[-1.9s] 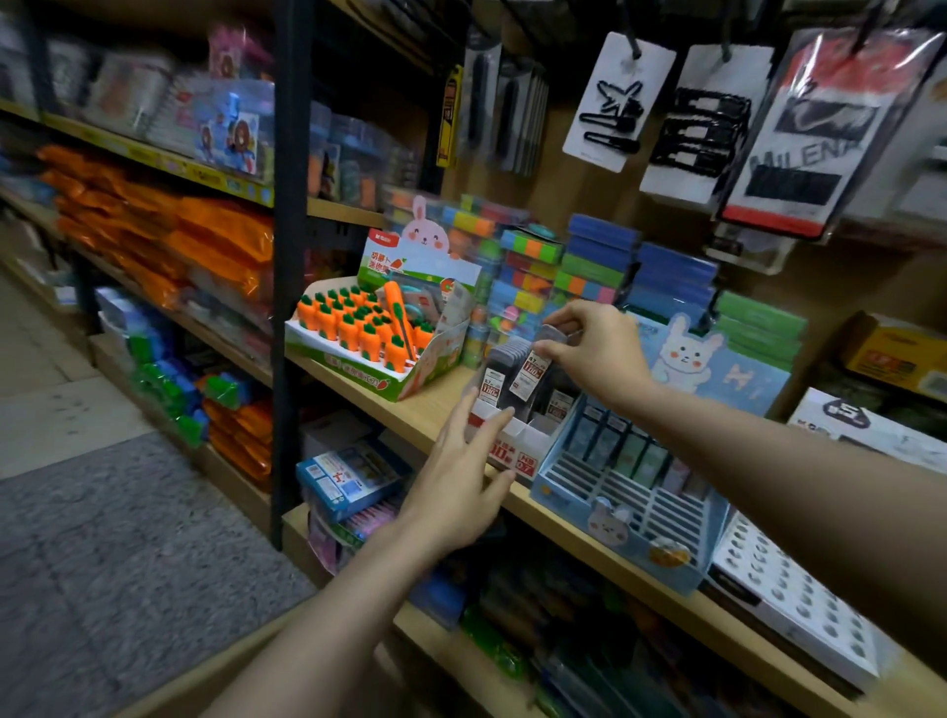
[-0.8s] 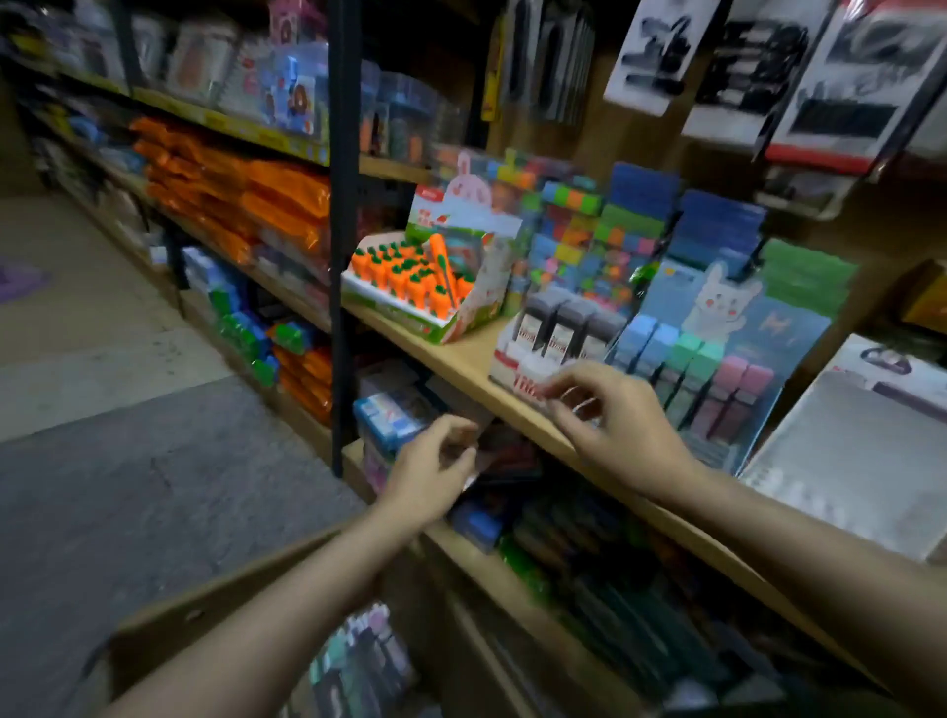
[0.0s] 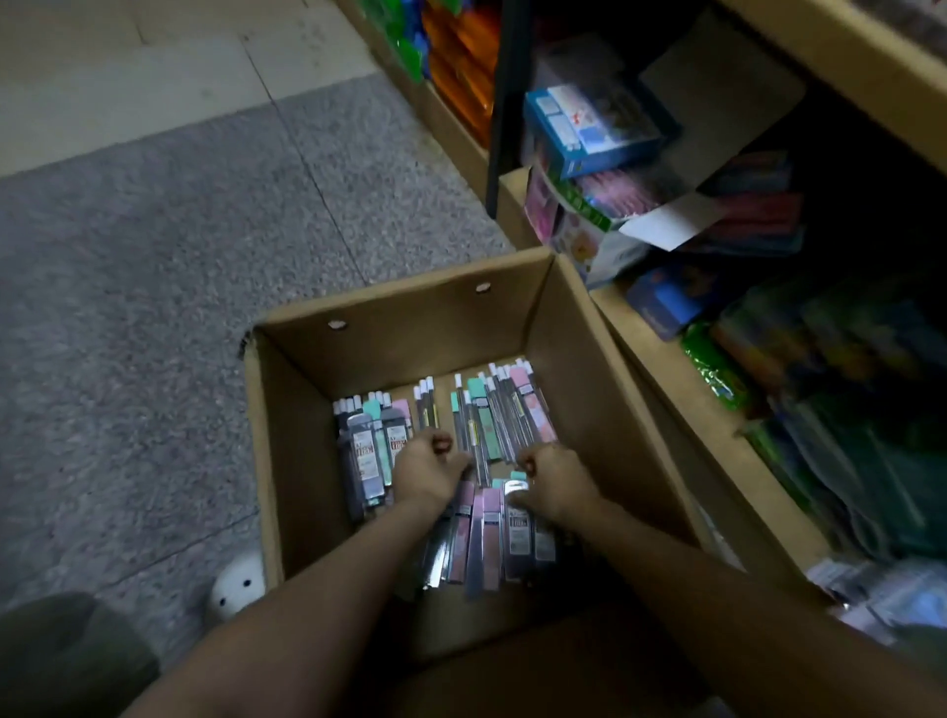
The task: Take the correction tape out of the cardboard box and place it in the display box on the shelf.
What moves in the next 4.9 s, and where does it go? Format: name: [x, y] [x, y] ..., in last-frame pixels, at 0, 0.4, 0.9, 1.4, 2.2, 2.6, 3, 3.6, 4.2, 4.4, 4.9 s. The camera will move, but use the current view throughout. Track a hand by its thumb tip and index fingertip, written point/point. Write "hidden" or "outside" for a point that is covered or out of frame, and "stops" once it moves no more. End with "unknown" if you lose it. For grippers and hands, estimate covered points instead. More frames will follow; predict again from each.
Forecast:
dark case with white label: [518, 530] [513, 529] [517, 484] outside hidden outside outside outside stops
mint green slim case: [460, 422] [458, 422] [456, 409] [735, 247] outside outside outside outside outside outside outside
left hand: [471, 449]/[455, 441] [455, 449]/[452, 449] [462, 438]/[455, 390] [742, 308]/[847, 73] outside outside outside outside outside outside outside
right hand: [505, 496]/[512, 463] [508, 497]/[518, 468] [525, 449]/[525, 424] outside unknown

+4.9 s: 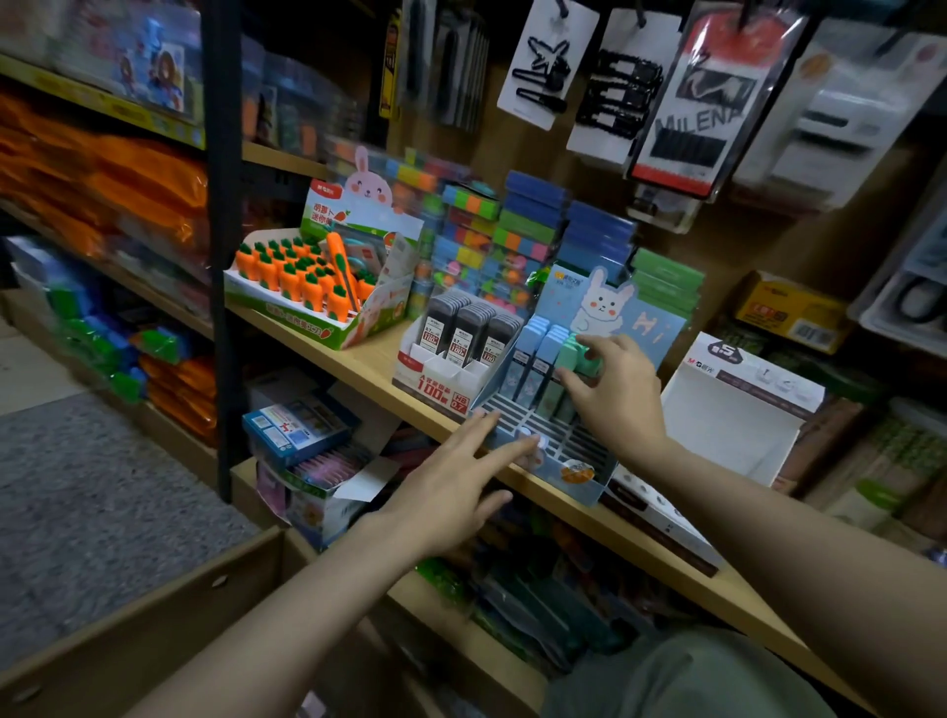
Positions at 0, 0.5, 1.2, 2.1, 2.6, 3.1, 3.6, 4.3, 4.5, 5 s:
mint green slim case: outside outside outside outside outside outside [361, 536] [461, 410] [420, 378] [411, 389]
dark case with white label: hidden hidden hidden hidden outside outside [428, 533] [591, 375] [521, 323] [463, 332]
left hand: [511, 489]/[539, 430] [291, 611]/[294, 622] outside outside outside outside/[227, 688] [369, 556]/[373, 468] [463, 412]/[471, 397] [423, 377]/[429, 364] [414, 385]/[417, 373]
right hand: [560, 368]/[579, 336] [352, 604]/[347, 606] outside/[275, 696] outside outside outside/[298, 681] [423, 509]/[444, 477] [602, 340]/[616, 326] [539, 292]/[554, 282] [466, 305]/[480, 294]

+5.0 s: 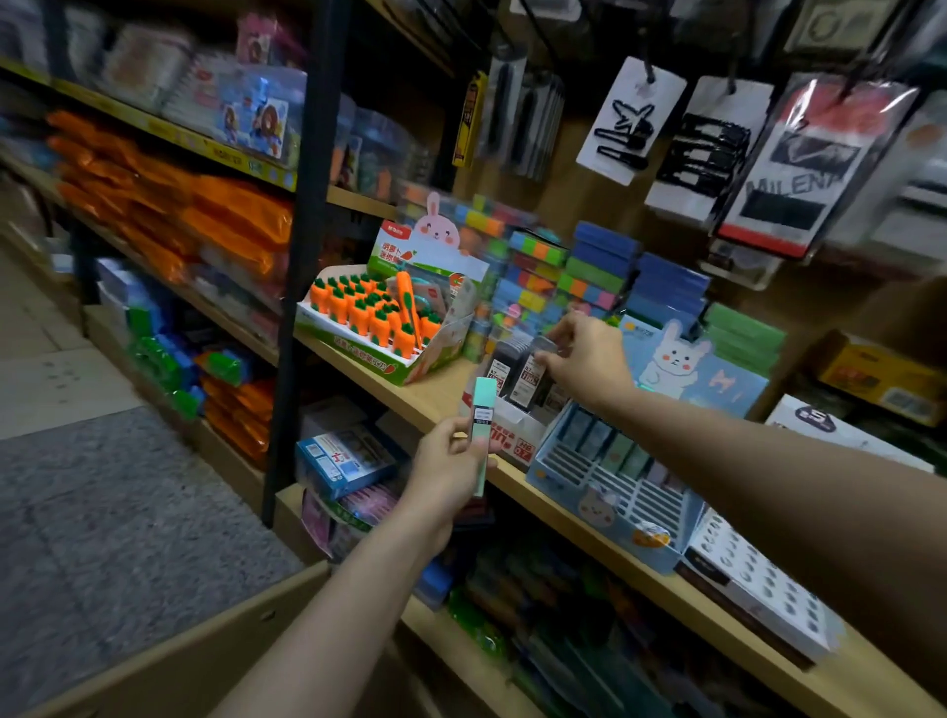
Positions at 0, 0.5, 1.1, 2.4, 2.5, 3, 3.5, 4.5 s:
mint green slim case: [481, 434] [489, 437] [705, 437] [650, 448] stops
left hand: [482, 429]/[486, 417] [490, 437]/[502, 429] [597, 516]/[594, 473] [540, 555]/[551, 497] [490, 575]/[496, 532] outside outside outside
right hand: [535, 351]/[550, 340] [535, 372]/[539, 347] [715, 412]/[735, 394] [650, 443]/[667, 413] [588, 482]/[595, 455] outside outside outside

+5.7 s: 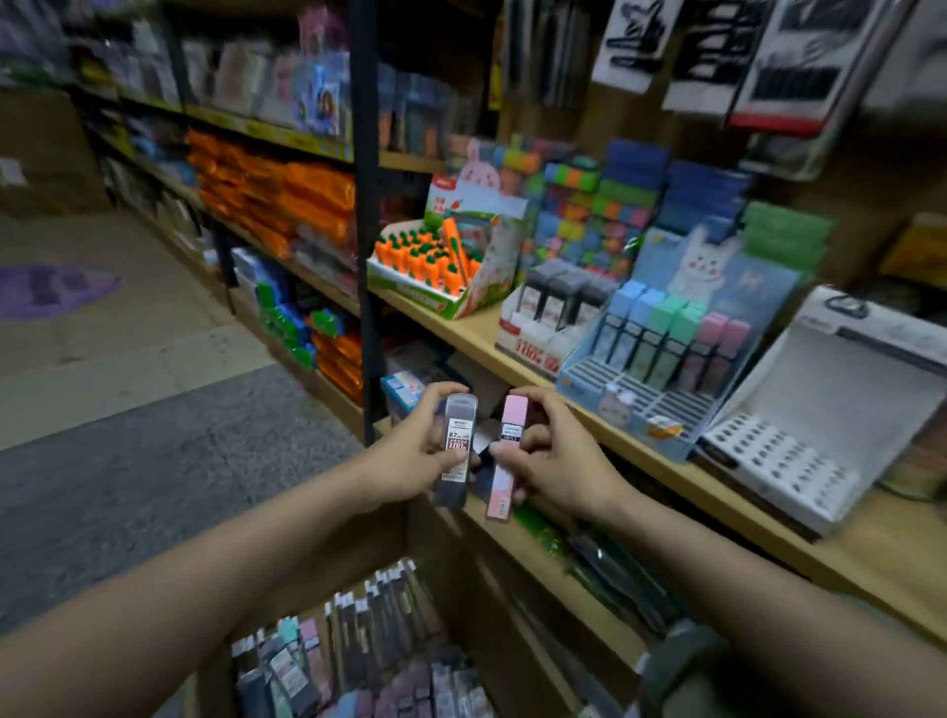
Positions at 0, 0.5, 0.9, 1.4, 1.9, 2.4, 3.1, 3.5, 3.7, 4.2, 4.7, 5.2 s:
dark case with white label: [456, 449] [569, 401] [571, 389] [565, 394] [565, 390] [560, 374] [589, 284] [580, 308] [579, 313] stops
pink slim case: [506, 456] [709, 364] [730, 345] [713, 359] [715, 364] [707, 367] stops
left hand: [464, 451]/[471, 393] [573, 396]/[583, 374] [576, 384]/[587, 369] [572, 390]/[581, 374] [570, 383]/[577, 372] [563, 371]/[575, 363] [542, 364]/[549, 319] [539, 371]/[548, 320] [540, 372]/[549, 319] [538, 392]/[552, 331] [350, 566]/[350, 549] [328, 676]/[289, 655]
right hand: [491, 448]/[508, 400] [703, 338]/[733, 307] [738, 321]/[756, 299] [724, 341]/[731, 323] [730, 345]/[734, 339] [559, 343]/[562, 317] [594, 248]/[609, 235] [577, 281]/[590, 270] [574, 287]/[588, 278] [583, 271]/[589, 266] [425, 534]/[411, 524] [386, 710]/[378, 638]

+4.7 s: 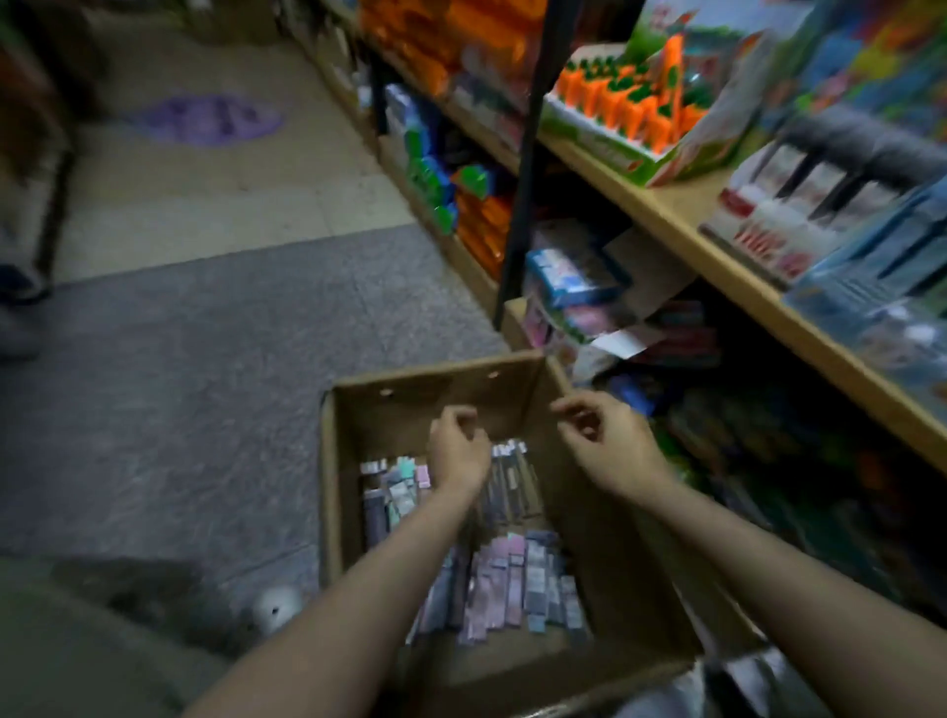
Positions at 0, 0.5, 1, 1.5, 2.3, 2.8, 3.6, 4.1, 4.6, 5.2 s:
dark case with white label: hidden [400, 492] [400, 492] [453, 507] [500, 440] [628, 362] [827, 304] [810, 311] [831, 303] [895, 212]
pink slim case: hidden hidden [498, 562] [498, 562] [541, 460] [722, 376] outside outside outside outside
left hand: [475, 436]/[476, 420] [436, 519]/[405, 490] [440, 522]/[442, 498] [445, 519]/[446, 509] [503, 464]/[499, 397] [638, 393]/[667, 295] [839, 328]/[850, 275] [819, 332]/[834, 293] [841, 316]/[860, 285] [827, 248]/[815, 234]
right hand: [562, 430]/[550, 415] [483, 566]/[484, 504] [484, 582]/[474, 528] [475, 585]/[487, 531] [549, 446]/[559, 424] [728, 337]/[755, 311] outside outside outside [946, 154]/outside

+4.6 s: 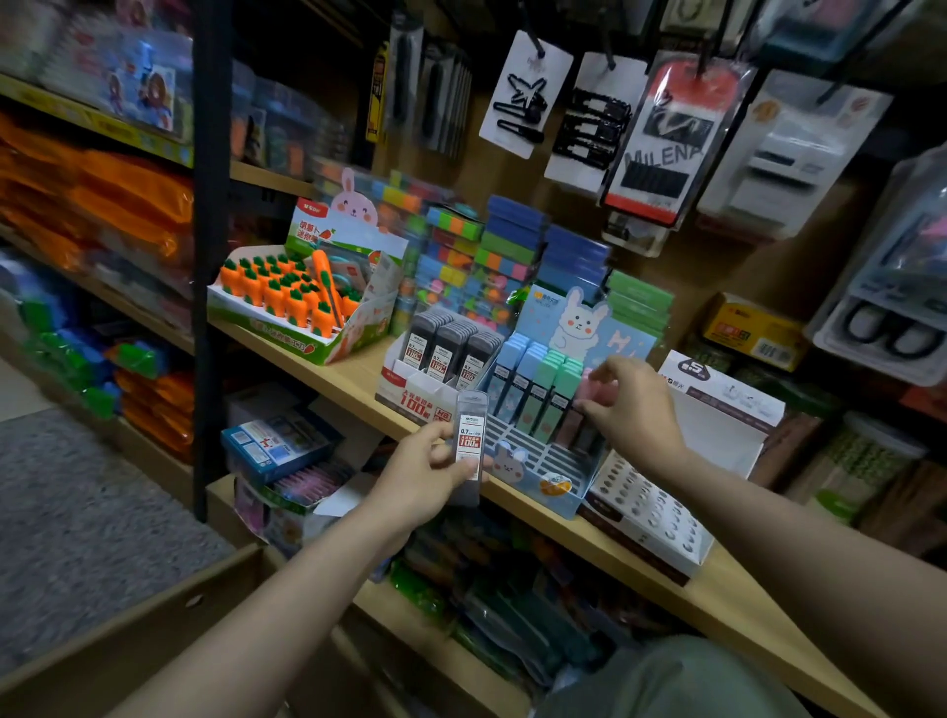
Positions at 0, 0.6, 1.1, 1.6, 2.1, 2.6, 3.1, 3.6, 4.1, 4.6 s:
dark case with white label: [469, 447] [479, 385] [481, 346] [471, 370] [470, 370] [470, 370] hidden hidden hidden hidden
left hand: [475, 458]/[478, 433] [452, 413]/[444, 401] [440, 426]/[446, 375] [438, 431]/[449, 372] [365, 465]/[375, 442] outside outside outside outside outside
right hand: [580, 399]/[590, 379] [488, 353]/[502, 339] [490, 314]/[507, 308] [469, 348]/[482, 340] [423, 458]/[416, 444] outside outside outside outside outside

